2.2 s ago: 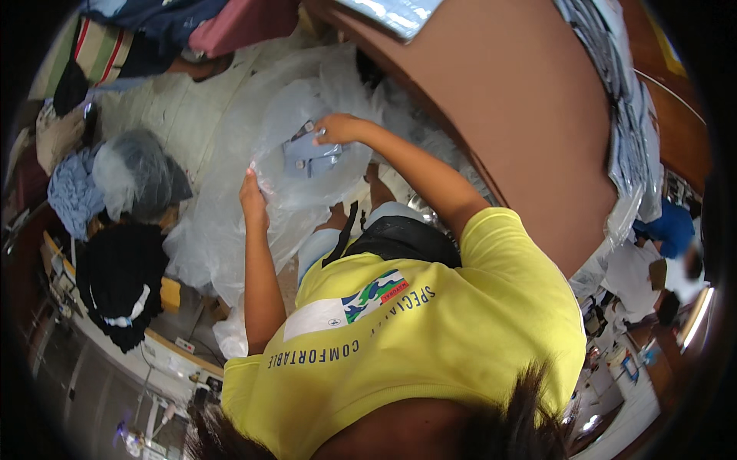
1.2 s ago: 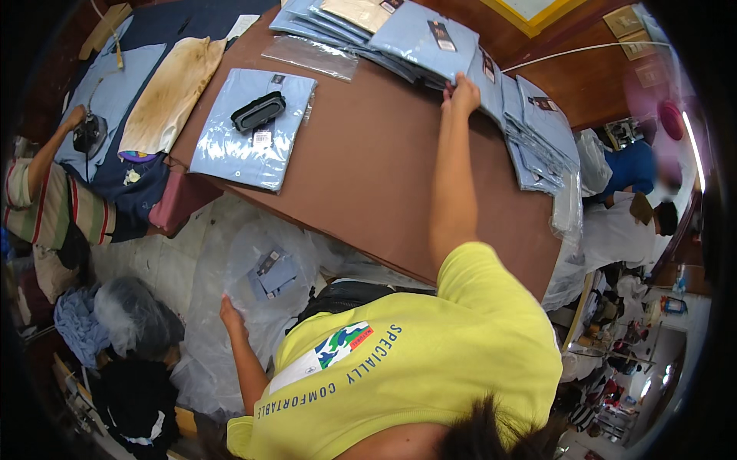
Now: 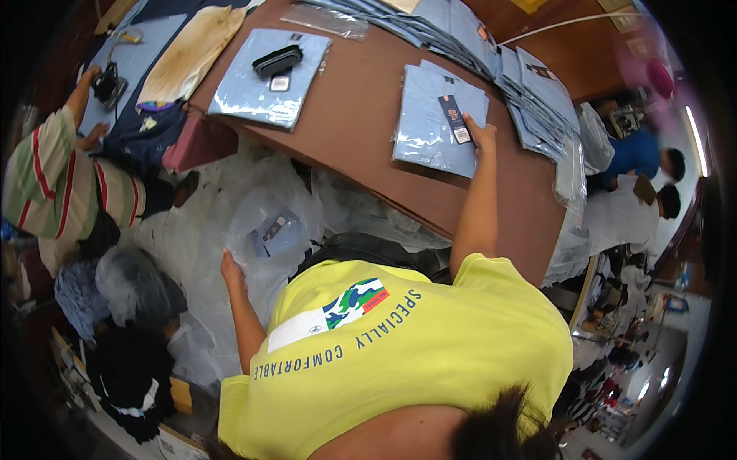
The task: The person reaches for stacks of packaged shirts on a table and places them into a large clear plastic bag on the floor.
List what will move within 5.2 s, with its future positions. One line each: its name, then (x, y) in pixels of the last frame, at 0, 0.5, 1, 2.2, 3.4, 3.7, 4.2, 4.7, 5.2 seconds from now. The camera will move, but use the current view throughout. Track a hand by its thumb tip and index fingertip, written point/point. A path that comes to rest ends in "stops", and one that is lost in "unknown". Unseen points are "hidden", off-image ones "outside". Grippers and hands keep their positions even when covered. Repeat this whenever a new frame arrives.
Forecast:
large clear plastic bag: (251, 247) (252, 264) (248, 274) (246, 258) (251, 251) (250, 255) (252, 251) (244, 265) (241, 272)
bunch of packaged blue shirts: (441, 120) (420, 122) (281, 117) (270, 242) stops
bunch of packaged blue shirts: hidden hidden hidden (418, 19) (431, 79) (413, 133) (369, 112) (348, 117) (283, 184)
left hand: (225, 250)/(234, 249) (232, 257)/(239, 256) (237, 251)/(247, 253) (229, 268)/(232, 263) (235, 253)/(236, 253) (233, 252)/(235, 251) (233, 246)/(235, 245) (238, 246)/(229, 251) (225, 240)/(233, 244)
right hand: (466, 117)/(481, 127) (452, 123)/(444, 120) (312, 139)/(323, 120) (280, 161)/(268, 157) (418, 111)/(420, 84) (450, 146)/(486, 147) (404, 108)/(411, 111) (385, 103)/(383, 98) (310, 196)/(323, 167)

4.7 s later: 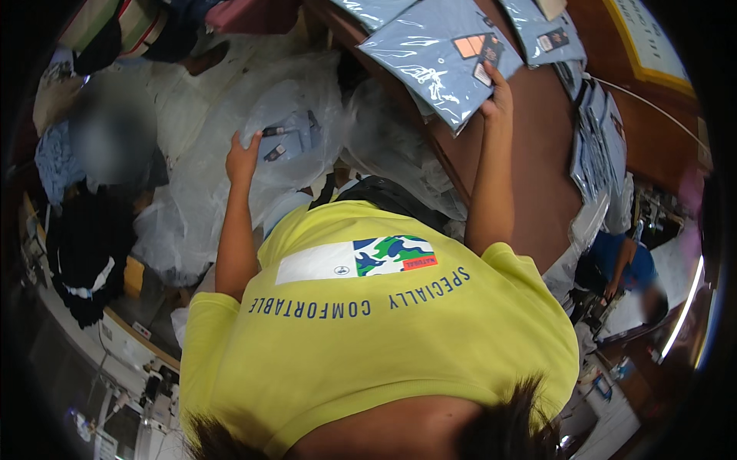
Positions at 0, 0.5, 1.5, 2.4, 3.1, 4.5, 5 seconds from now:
large clear plastic bag: (253, 155) (246, 162) (254, 134) (257, 135) (261, 137) (244, 151) (251, 149)
bunch of packaged blue shirts: (440, 55) (349, 86) (290, 141) (290, 141) (290, 141) hidden hidden
packaged cream shirt: (552, 7) (552, 7) hidden outside (542, 4) (298, 143) (287, 126)
left hand: (256, 132)/(241, 135) (243, 122)/(249, 129) (238, 132)/(247, 140) (253, 140)/(255, 144) (256, 134)/(260, 140) (234, 135)/(239, 140) (280, 194)/(262, 179)
right hand: (484, 65)/(481, 58) (374, 112)/(401, 90) (288, 126)/(281, 114) (536, 9)/(542, 18) (546, 28)/(549, 37) (321, 162)/(322, 145) (278, 137)/(284, 128)

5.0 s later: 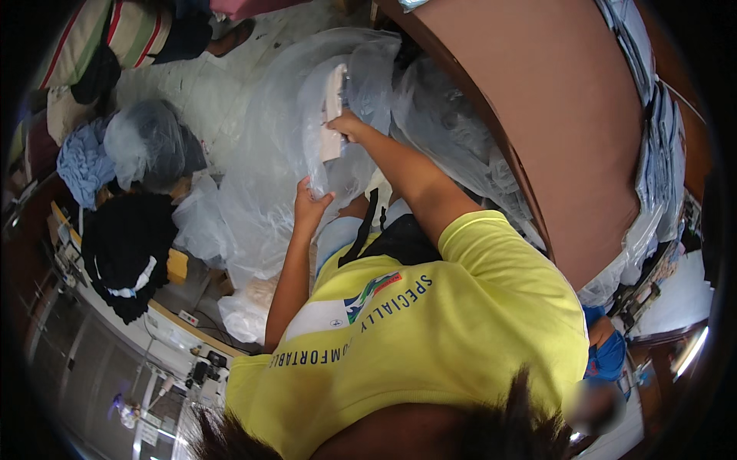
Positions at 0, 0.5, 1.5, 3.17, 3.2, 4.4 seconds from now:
large clear plastic bag: (294, 144) (304, 129) (314, 129) (323, 145) (322, 147) (292, 139)
packaged blue shirt: hidden hidden (679, 154) (678, 152) (677, 148) (354, 144)
left hand: (330, 193)/(308, 176) (304, 153)/(289, 149) (311, 131)/(299, 129) (318, 147)/(303, 143) (318, 147)/(303, 143) (300, 145)/(302, 148)
right hand: (323, 126)/(329, 113) (344, 148)/(345, 131) (676, 153)/(662, 145) (672, 145)/(666, 140) (672, 144)/(667, 142) (363, 156)/(368, 135)

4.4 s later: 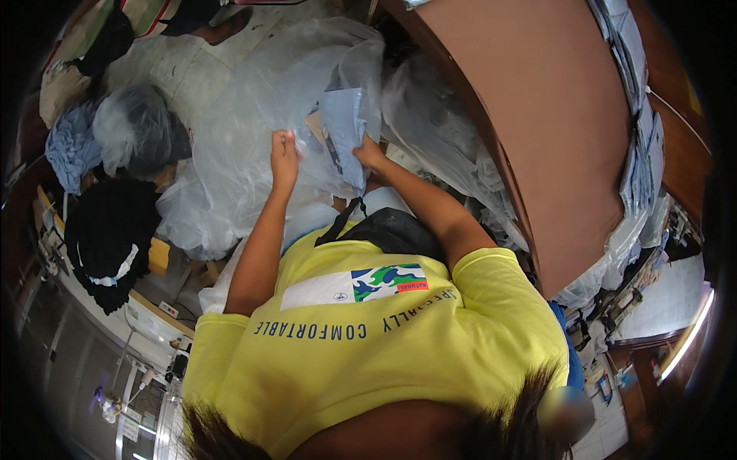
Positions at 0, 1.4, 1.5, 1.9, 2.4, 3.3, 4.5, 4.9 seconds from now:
large clear plastic bag: (282, 127) (332, 138) (354, 142) (342, 147) (344, 136) (328, 138) (296, 128) (299, 123)
packaged blue shirt: (343, 136) (363, 113) (363, 113) (363, 113) (363, 113) (363, 113) hidden hidden
packaged blue shirt: hidden (659, 170) (659, 170) (659, 170) (658, 165) (657, 152) (341, 141) (340, 89)
left hand: (290, 132)/(292, 136) (281, 113)/(285, 116) (287, 110)/(291, 112) (302, 111)/(302, 115) (304, 112)/(304, 121) (309, 122)/(297, 133) (293, 151)/(294, 150) (272, 132)/(274, 133)
right hand: (350, 148)/(357, 128) (393, 158)/(391, 155) (417, 160)/(415, 156) (580, 147)/(585, 135) (654, 160)/(639, 163) (655, 159)/(650, 165) (342, 142)/(323, 122) (353, 75)/(328, 59)

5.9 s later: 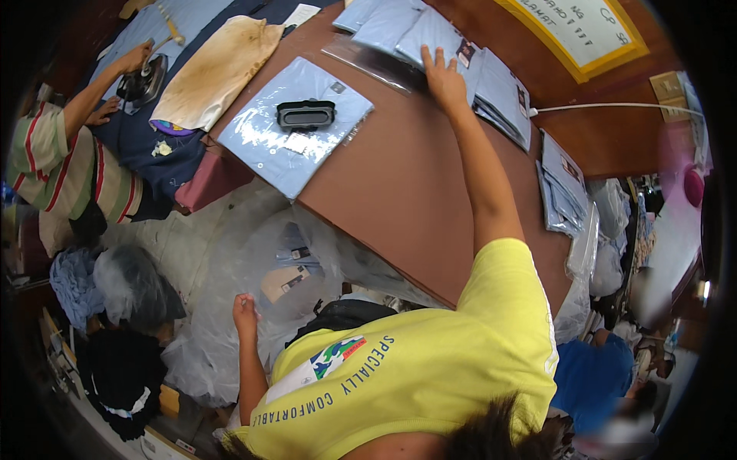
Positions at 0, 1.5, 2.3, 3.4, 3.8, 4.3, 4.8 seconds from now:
large clear plastic bag: (263, 282) (256, 293) (243, 287) (250, 285) (262, 276) (256, 289) (258, 279)
bunch of packaged blue shirts: (435, 44) (399, 251) (284, 274) (278, 265) stops
bunch of packaged blue shirts: (503, 94) (503, 94) (503, 94) (503, 94) (503, 94) (512, 103) (511, 113)
left hand: (249, 296)/(251, 298) (369, 272)/(351, 247) (248, 295)/(239, 275) (243, 298)/(236, 271) (250, 300)/(241, 276) (246, 324)/(235, 309) (264, 301)/(259, 285)
right hand: (433, 71)/(426, 49) (432, 262)/(431, 245) (289, 280)/(292, 268) (284, 287)/(270, 276) (468, 96)/(472, 102) (508, 111)/(502, 119) (501, 120)/(499, 120)

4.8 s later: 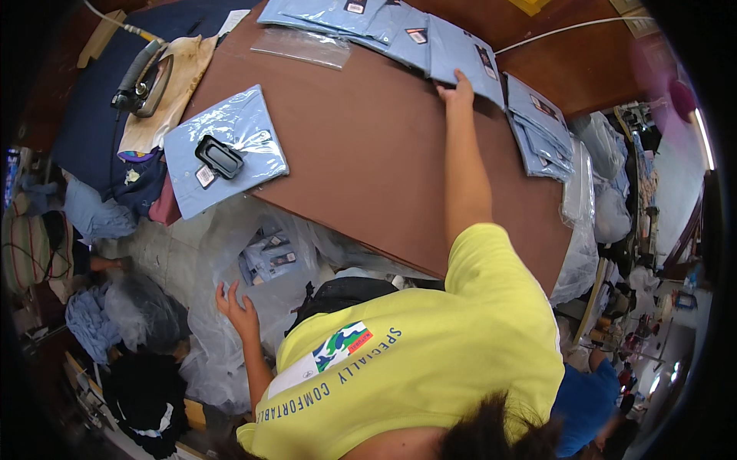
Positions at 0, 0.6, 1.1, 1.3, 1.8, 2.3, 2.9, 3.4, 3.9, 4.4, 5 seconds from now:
bunch of packaged blue shirts: (465, 62) (407, 182) (369, 223) (354, 251) (286, 286) (269, 268) (265, 261) stops
bunch of packaged blue shirts: (405, 34) (405, 34) (405, 34) (405, 34) (405, 34) (405, 34) (405, 34) (459, 59) (440, 45) (433, 48) (394, 173)
left hand: (244, 296)/(236, 281) (370, 181)/(337, 147) (344, 220)/(327, 213) (326, 251)/(325, 244) (245, 294)/(232, 287) (258, 338)/(245, 314) (252, 314)/(238, 285) (252, 307)/(234, 283) (260, 321)/(249, 299) (261, 317)/(256, 297) (344, 185)/(318, 156)
right hand: (457, 71)/(456, 73) (462, 197)/(467, 191) (409, 207)/(414, 195) (392, 238)/(391, 223) (319, 274)/(317, 252) (273, 262)/(274, 260) (303, 296)/(297, 286) (437, 83)/(448, 63) (416, 41)/(413, 25) (397, 57)/(393, 40) (439, 189)/(475, 178)

